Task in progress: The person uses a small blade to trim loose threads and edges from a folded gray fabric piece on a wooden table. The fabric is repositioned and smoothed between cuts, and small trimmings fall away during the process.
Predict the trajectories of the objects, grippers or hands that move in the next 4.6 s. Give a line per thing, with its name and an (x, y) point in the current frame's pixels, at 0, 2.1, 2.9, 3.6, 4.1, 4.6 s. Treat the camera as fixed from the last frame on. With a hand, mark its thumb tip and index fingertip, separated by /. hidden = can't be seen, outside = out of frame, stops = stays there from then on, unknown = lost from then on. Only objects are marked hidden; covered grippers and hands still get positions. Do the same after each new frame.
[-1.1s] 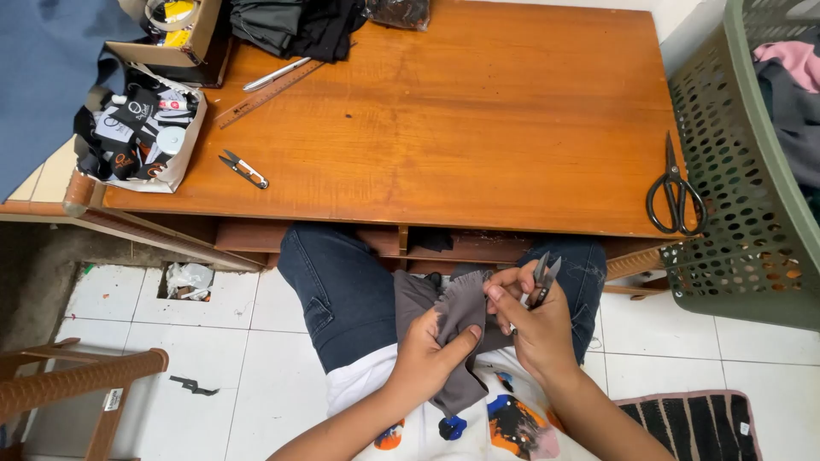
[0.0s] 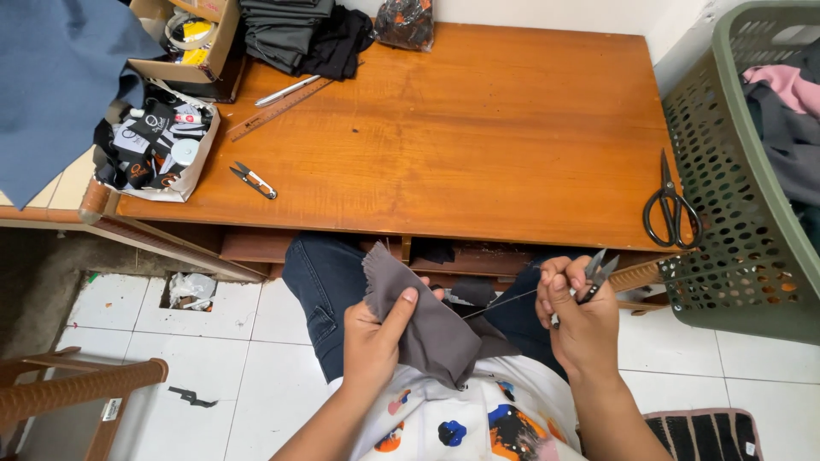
gray fabric piece: (429, 330) (271, 293) (284, 301) (340, 267) (376, 282) (397, 319)
small thread snips: (592, 282) hidden (417, 272) (550, 262) (622, 290) (555, 292)
left hand: (412, 293)/(427, 293) (170, 266)/(183, 258) (175, 260)/(188, 252) (232, 219)/(238, 211) (273, 247)/(290, 238) (431, 331)/(381, 354)
right hand: (553, 273)/(575, 291) outside (401, 275)/(418, 281) (513, 265)/(535, 274) (589, 276)/(603, 293) (518, 292)/(535, 307)

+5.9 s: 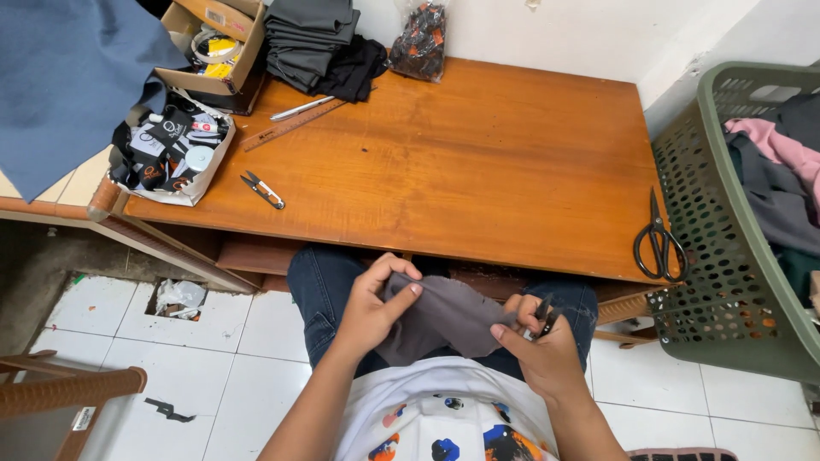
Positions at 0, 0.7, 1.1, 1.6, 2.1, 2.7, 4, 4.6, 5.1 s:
gray fabric piece: (438, 318) (431, 347) (438, 335) (435, 324) (436, 333) (433, 331) (436, 344) (429, 336) (429, 336)
small thread snips: (542, 320) (510, 344) (523, 341) (518, 349) (530, 357) (539, 357) (529, 351) (493, 386) (478, 384)
left hand: (419, 286)/(419, 282) (432, 323)/(419, 321) (452, 360)/(437, 326) (458, 332)/(436, 320) (458, 365)/(431, 331) (452, 330)/(438, 321) (457, 369)/(436, 335) (455, 365)/(426, 338) (453, 362)/(423, 337)
right hand: (496, 329)/(534, 335) (465, 352)/(502, 363) (475, 348)/(509, 356) (471, 355)/(501, 359) (476, 356)/(512, 370) (481, 359)/(515, 368) (479, 357)/(511, 365) (499, 357)/(482, 396) (478, 367)/(470, 403)

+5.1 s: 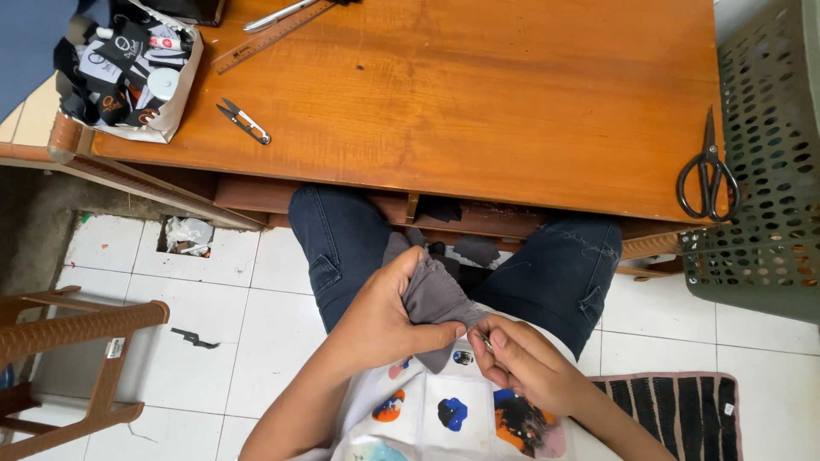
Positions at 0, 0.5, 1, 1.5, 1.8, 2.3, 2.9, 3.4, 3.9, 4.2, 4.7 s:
gray fabric piece: (436, 297) (437, 298) (441, 301) (440, 294) (444, 299) (442, 298) (443, 295) (447, 299) (454, 312) (444, 308) (441, 303)
small thread snips: (491, 346) (488, 347) (516, 316) (524, 308) (521, 311) (521, 313) (522, 310) (522, 308) (532, 307) (508, 341) (493, 347)
left hand: (462, 326)/(427, 299) (457, 329)/(437, 295) (470, 324)/(441, 291) (469, 307)/(443, 288) (478, 318)/(447, 288) (475, 310)/(446, 287) (473, 305)/(450, 285) (478, 313)/(457, 287) (477, 339)/(458, 290) (464, 338)/(447, 291) (462, 331)/(444, 289)
right hand: (491, 329)/(480, 364) (485, 330)/(474, 362) (484, 321)/(484, 324) (495, 310)/(490, 315) (489, 314)/(485, 313) (493, 314)/(487, 316) (494, 309)/(488, 315) (495, 311)/(487, 314) (501, 308)/(500, 316) (517, 312)/(482, 342) (493, 328)/(490, 367)

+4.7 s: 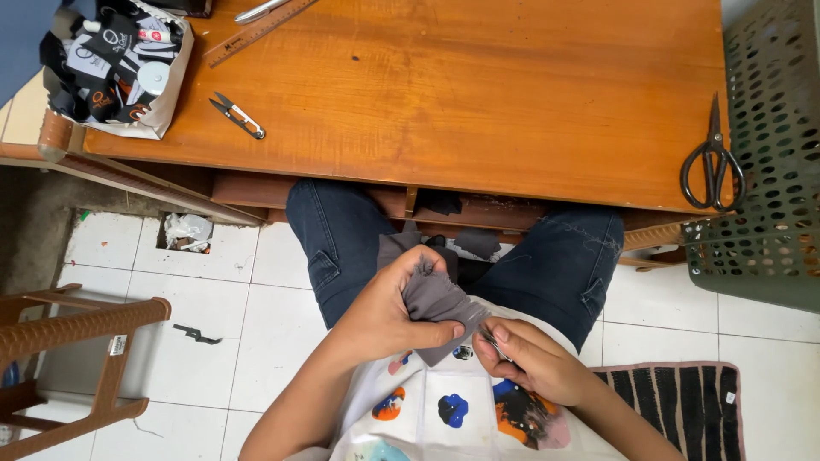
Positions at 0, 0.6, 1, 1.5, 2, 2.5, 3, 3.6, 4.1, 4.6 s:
gray fabric piece: (439, 300) (439, 300) (439, 300) (439, 300) (439, 301) (440, 302) (441, 303) (441, 303) (449, 302) (422, 274)
small thread snips: (493, 343) (484, 337) (479, 336) (479, 337) (477, 337) (479, 334) (476, 334) (477, 332) (518, 314) (528, 283)
left hand: (461, 328)/(443, 286) (465, 329)/(445, 286) (465, 329)/(445, 286) (464, 330)/(445, 288) (464, 332)/(446, 288) (467, 332)/(448, 289) (472, 334)/(449, 291) (471, 334)/(450, 290) (478, 321)/(455, 290) (413, 248)/(391, 233)
right hand: (493, 325)/(490, 364) (485, 325)/(489, 363) (482, 326)/(492, 364) (482, 328)/(493, 365) (481, 327)/(496, 365) (483, 325)/(496, 360) (482, 326)/(497, 361) (486, 324)/(493, 361) (480, 323)/(487, 316) (497, 292)/(497, 287)

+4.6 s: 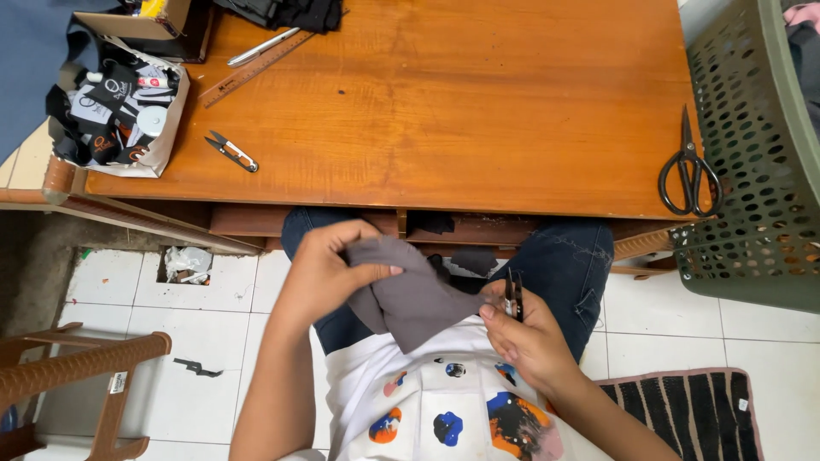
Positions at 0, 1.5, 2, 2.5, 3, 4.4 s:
gray fabric piece: (410, 295) (421, 49) (423, 61) (418, 73) (432, 57) (431, 57)
small thread snips: (514, 298) (535, 227) (538, 234) (533, 236) (544, 229) (537, 219)
left hand: (398, 270)/(376, 257) (455, 121)/(467, 87) (508, 191)/(511, 170) (525, 167)/(535, 129) (521, 160)/(539, 139) (536, 174)/(537, 177)
right hand: (484, 309)/(484, 303) (553, 217)/(521, 222) (551, 219)/(522, 228) (543, 227)/(515, 233) (552, 222)/(527, 231) (547, 210)/(522, 224)

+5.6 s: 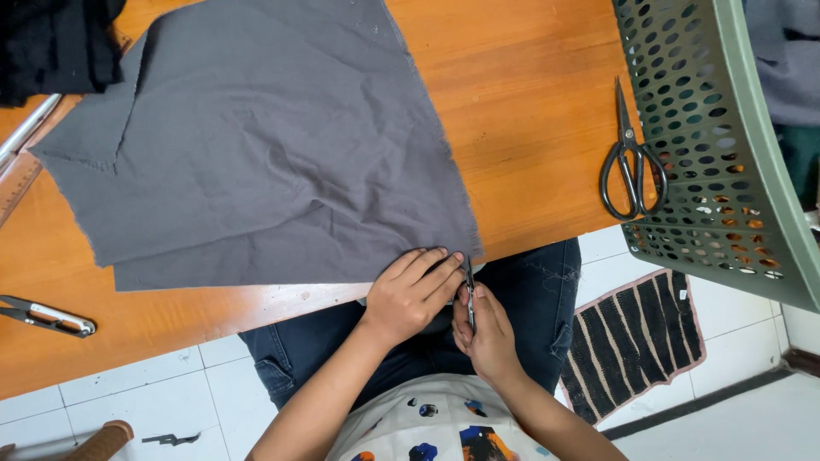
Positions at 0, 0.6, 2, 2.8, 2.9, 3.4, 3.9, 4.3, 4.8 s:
small thread snips: (470, 295) (471, 298) (497, 300) (474, 295) (473, 295) (473, 297) (473, 290) stops
left hand: (456, 278)/(461, 272) (451, 267)/(460, 254) (455, 253)/(457, 200) (462, 272)/(461, 271) (460, 271)/(462, 272) (462, 275)/(461, 276) (466, 279)/(469, 275) stops
right hand: (477, 287)/(460, 308) (480, 288)/(461, 309) (509, 290)/(483, 303) (482, 285)/(462, 302) (482, 286)/(461, 304) (481, 287)/(460, 306) (480, 280)/(460, 298) stops

